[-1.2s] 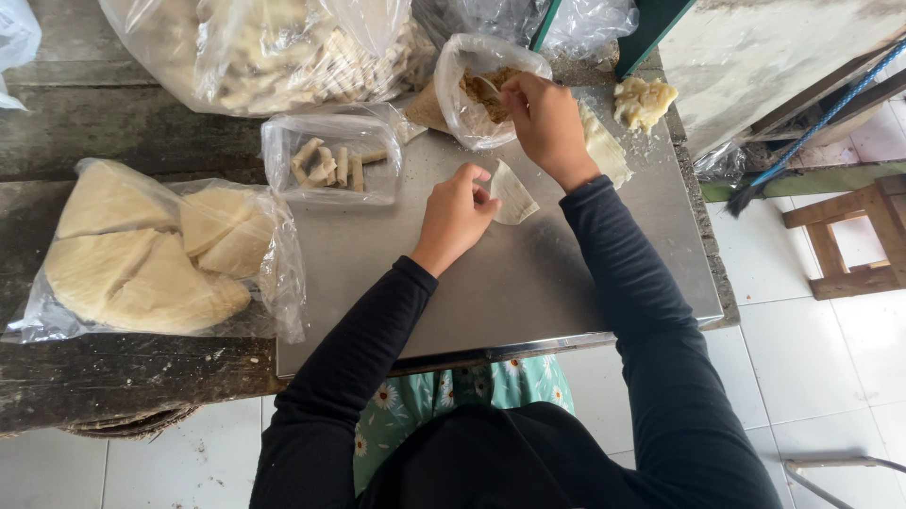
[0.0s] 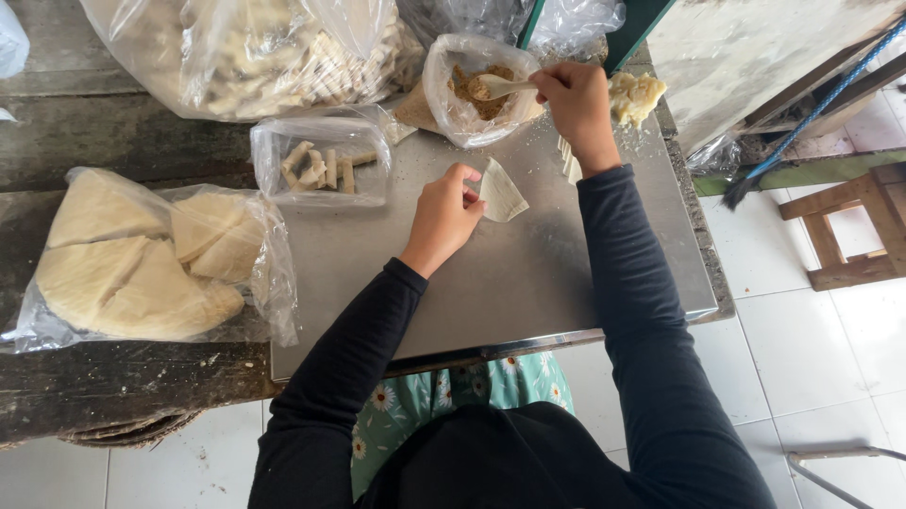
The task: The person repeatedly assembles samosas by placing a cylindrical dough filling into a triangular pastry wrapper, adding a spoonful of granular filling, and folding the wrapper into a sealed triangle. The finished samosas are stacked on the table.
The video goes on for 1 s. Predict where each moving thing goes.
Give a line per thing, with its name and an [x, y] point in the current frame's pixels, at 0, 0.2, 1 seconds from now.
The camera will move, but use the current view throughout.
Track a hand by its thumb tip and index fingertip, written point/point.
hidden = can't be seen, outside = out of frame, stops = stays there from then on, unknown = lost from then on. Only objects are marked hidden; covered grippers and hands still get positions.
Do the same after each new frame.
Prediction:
small pale spoon: [507, 88] [514, 85] [520, 191]
right hand: [539, 73]/[534, 77] [543, 77]/[537, 76] [557, 189]/[551, 183]

